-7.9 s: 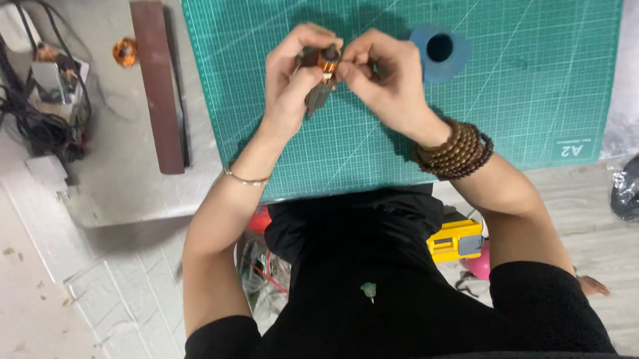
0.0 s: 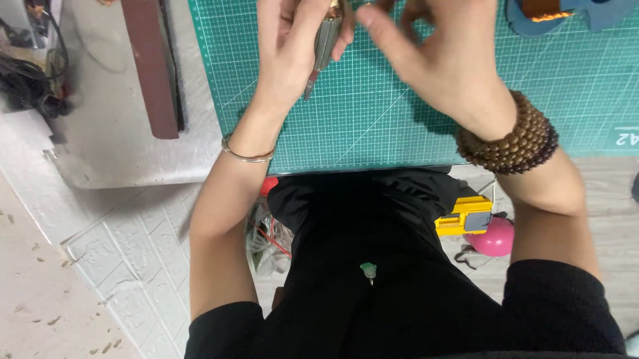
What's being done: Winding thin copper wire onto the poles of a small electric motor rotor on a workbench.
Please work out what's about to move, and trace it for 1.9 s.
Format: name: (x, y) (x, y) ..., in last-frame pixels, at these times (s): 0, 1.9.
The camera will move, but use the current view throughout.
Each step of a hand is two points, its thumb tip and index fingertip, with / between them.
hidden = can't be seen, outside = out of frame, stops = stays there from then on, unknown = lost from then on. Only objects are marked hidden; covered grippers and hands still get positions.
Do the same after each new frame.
small motor rotor with copper windings and gray body: (327, 30) (350, 39)
left hand: outside (351, 5)/(355, 38)
right hand: (363, 5)/outside (394, 8)/(430, 36)

